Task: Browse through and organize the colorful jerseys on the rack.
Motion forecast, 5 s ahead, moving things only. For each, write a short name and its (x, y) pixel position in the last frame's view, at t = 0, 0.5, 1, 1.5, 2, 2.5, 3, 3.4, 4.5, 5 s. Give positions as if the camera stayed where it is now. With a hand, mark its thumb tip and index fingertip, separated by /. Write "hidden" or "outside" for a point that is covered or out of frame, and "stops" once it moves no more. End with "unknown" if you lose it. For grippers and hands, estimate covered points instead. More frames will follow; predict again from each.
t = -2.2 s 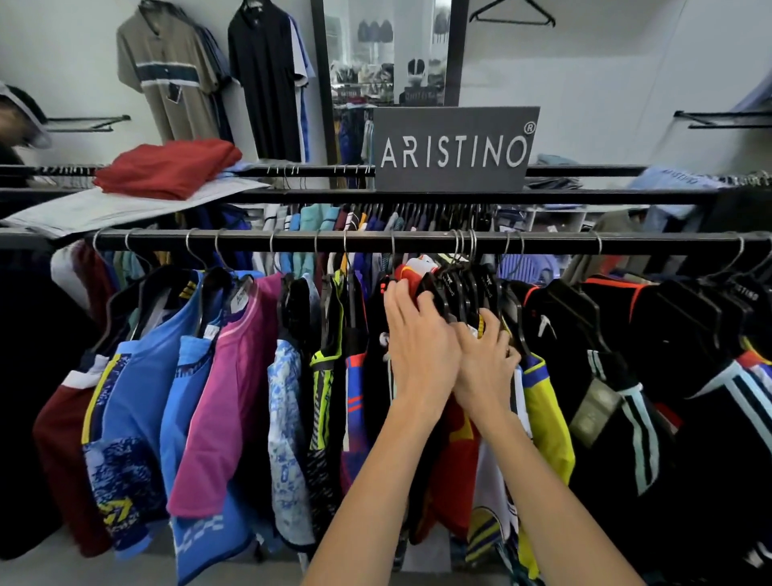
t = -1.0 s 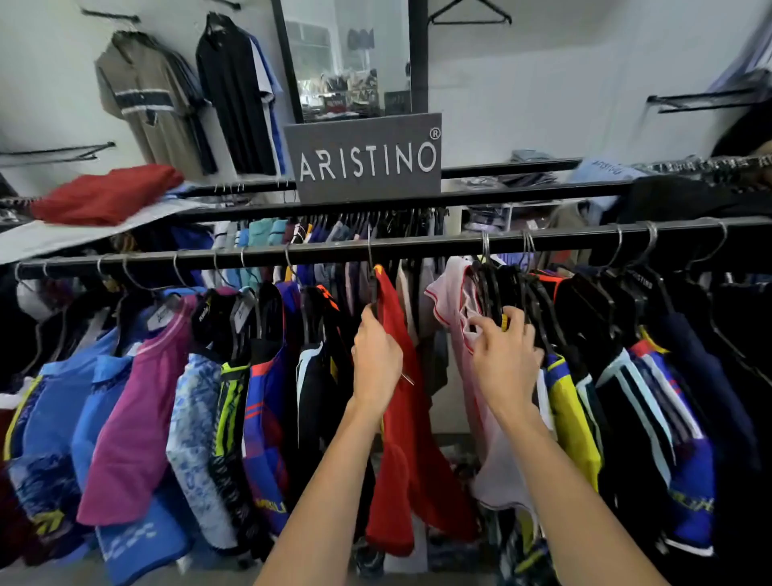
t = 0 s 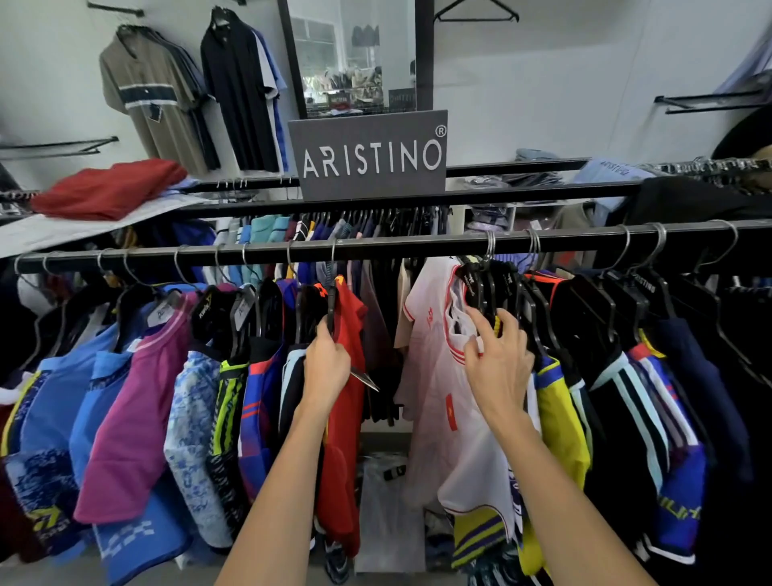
white jersey with red stripes: (449, 399) (463, 400) (453, 420) (422, 432) (391, 430) (394, 406) stops
white jersey with blue and navy trim: hidden hidden (499, 471) (472, 428) (477, 438) (478, 456) (462, 453) (413, 445) (433, 512) (417, 471)
black jersey with yellow stripes: hidden hidden hidden (480, 348) (496, 340) (501, 336) (498, 407) (495, 417) (500, 407) (498, 431)
white and blue jersey with round crest: hidden hidden hidden hidden hidden hidden hidden hidden (531, 457) (547, 450)
left hand: (332, 346)/(323, 312) (402, 322)/(376, 290) (469, 323)/(461, 323) (401, 317)/(399, 328) (378, 324)/(375, 329) (484, 335)/(469, 334) (443, 320)/(438, 336) (398, 335)/(395, 349) (482, 310)/(461, 297) (473, 323)/(458, 320)
right hand: (476, 344)/(473, 313) (488, 327)/(484, 323) (484, 342)/(480, 323) (485, 342)/(477, 325) (490, 340)/(500, 311) (487, 340)/(499, 315) (489, 345)/(497, 316) (489, 345)/(498, 314) (515, 338)/(510, 312) (532, 354)/(514, 322)

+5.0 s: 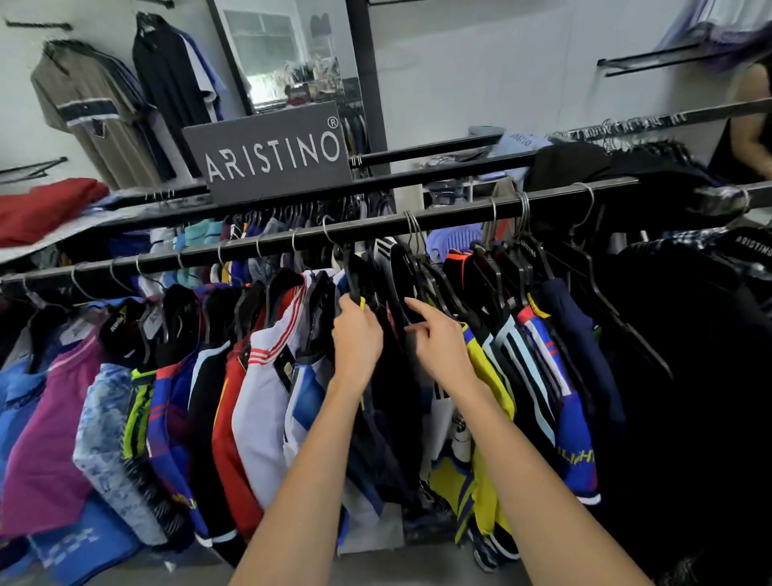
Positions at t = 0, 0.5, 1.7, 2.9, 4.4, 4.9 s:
black jersey with yellow stripes: (380, 405) (359, 408) (329, 380) stops
white and blue jersey with round crest: (440, 417) (446, 402) (370, 407) (407, 394) (395, 367) (395, 367)
yellow jersey with blue trim: (489, 399) (489, 399) (475, 437) (478, 404) (463, 397) (418, 406)
black jersey with pale green trim: hidden hidden hidden (521, 450) (499, 405) (484, 407)
black jersey with orange collar: (470, 302) (470, 302) (470, 302) hidden (462, 303) (451, 310)
left hand: (363, 306)/(354, 305) (338, 318)/(334, 321) (412, 302)/(402, 300) (372, 303)/(368, 313) (426, 303)/(421, 316) (401, 314)/(393, 322)
right hand: (425, 329)/(407, 300) (424, 319)/(415, 309) (413, 313)/(427, 286) (461, 301)/(477, 275) (484, 275)/(470, 281) (482, 276)/(466, 285)

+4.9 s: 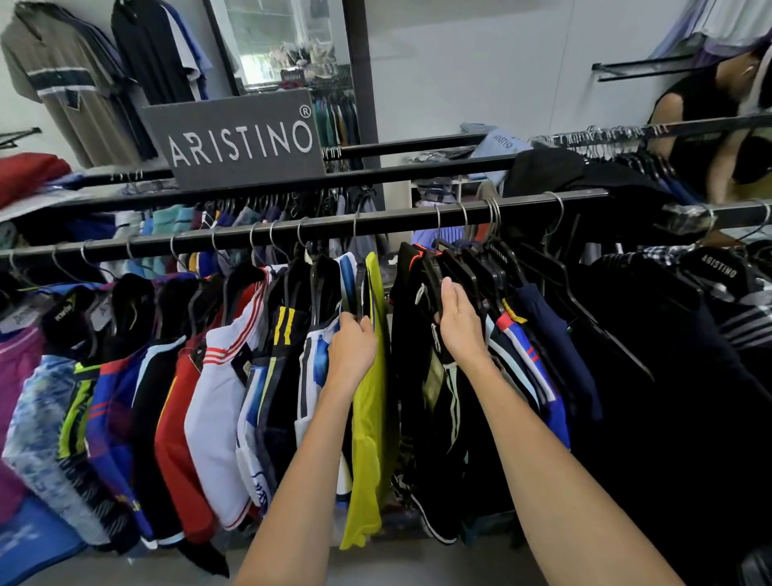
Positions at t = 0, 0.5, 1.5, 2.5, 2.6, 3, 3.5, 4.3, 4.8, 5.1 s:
yellow jersey with blue trim: (367, 417) (355, 412) (358, 383) stops
black jersey with pale green trim: (440, 417) (434, 407) (390, 421) (386, 388) stops
black jersey with orange collar: (416, 314) (413, 315) (430, 375) (397, 379) (398, 387) (416, 357) stops
black jersey with light blue stripes: (513, 369) (513, 369) (484, 397) (428, 407) (428, 402) (447, 418) (436, 423) (429, 431) (436, 371) (436, 371)
blue and red jersey with yellow lettering: (540, 381) (540, 381) (529, 466) (498, 443) (498, 443) (503, 427) (513, 443) (469, 434) (476, 423) (476, 423)
black jersey with gray stripes and yellow accent: (514, 314) (514, 314) (514, 314) (514, 314) (514, 314) (516, 330) (518, 349) (500, 413) (517, 407) (511, 406)
navy jersey: (562, 350) (562, 350) (562, 350) (562, 350) (562, 350) (562, 350) (562, 350) (562, 350) (555, 386) (549, 384)
empty black hanger: (574, 300) (574, 300) (574, 300) (574, 300) (574, 300) (574, 300) (574, 300) (574, 300) (574, 300) (589, 325)
left hand: (363, 317)/(357, 324) (353, 313)/(357, 318) (400, 328)/(392, 322) (394, 330)/(394, 309) (395, 331)/(379, 303) (461, 323)/(426, 302) (435, 326)/(420, 305) (435, 310)/(415, 279) (502, 317)/(476, 291) (501, 310)/(477, 298)
right hand: (447, 282)/(432, 290) (432, 279)/(418, 297) (477, 277)/(475, 272) (433, 310)/(430, 317) (436, 307)/(434, 321) (491, 281)/(478, 268) (474, 327)/(479, 325) (453, 297)/(445, 314) (503, 288)/(496, 279) (552, 288)/(542, 286)

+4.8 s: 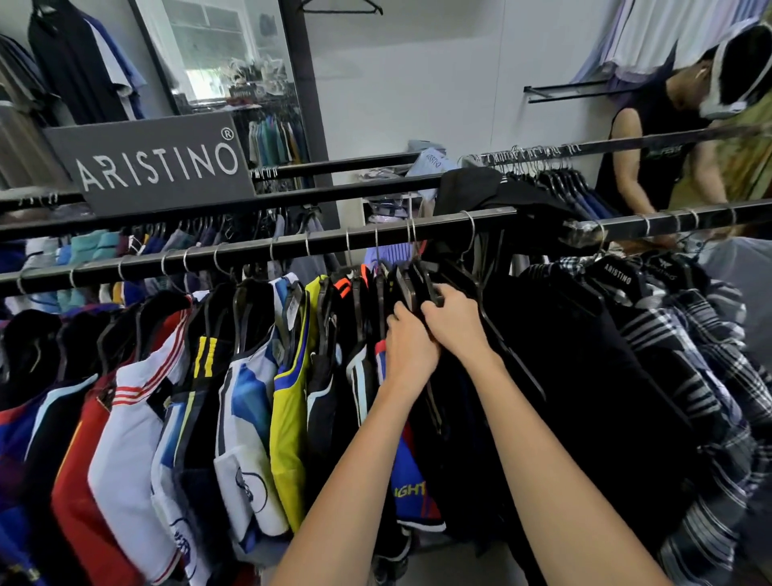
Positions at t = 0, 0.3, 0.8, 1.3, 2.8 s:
black jersey with gray stripes and yellow accent: (440, 423) (436, 422) (446, 434) (453, 437) (409, 397)
navy jersey: (476, 399) (486, 396) (504, 390) (495, 393) (443, 380)
empty black hanger: (492, 326) (509, 335) (518, 312) stops
left hand: (429, 333)/(404, 308) (429, 326)/(407, 315) (426, 326)/(423, 326) (433, 328)/(427, 323) (202, 377)/(199, 346)
right hand: (427, 305)/(422, 296) (474, 302)/(465, 300) (476, 301)/(467, 286) (470, 299)/(459, 287) (220, 349)/(243, 319)

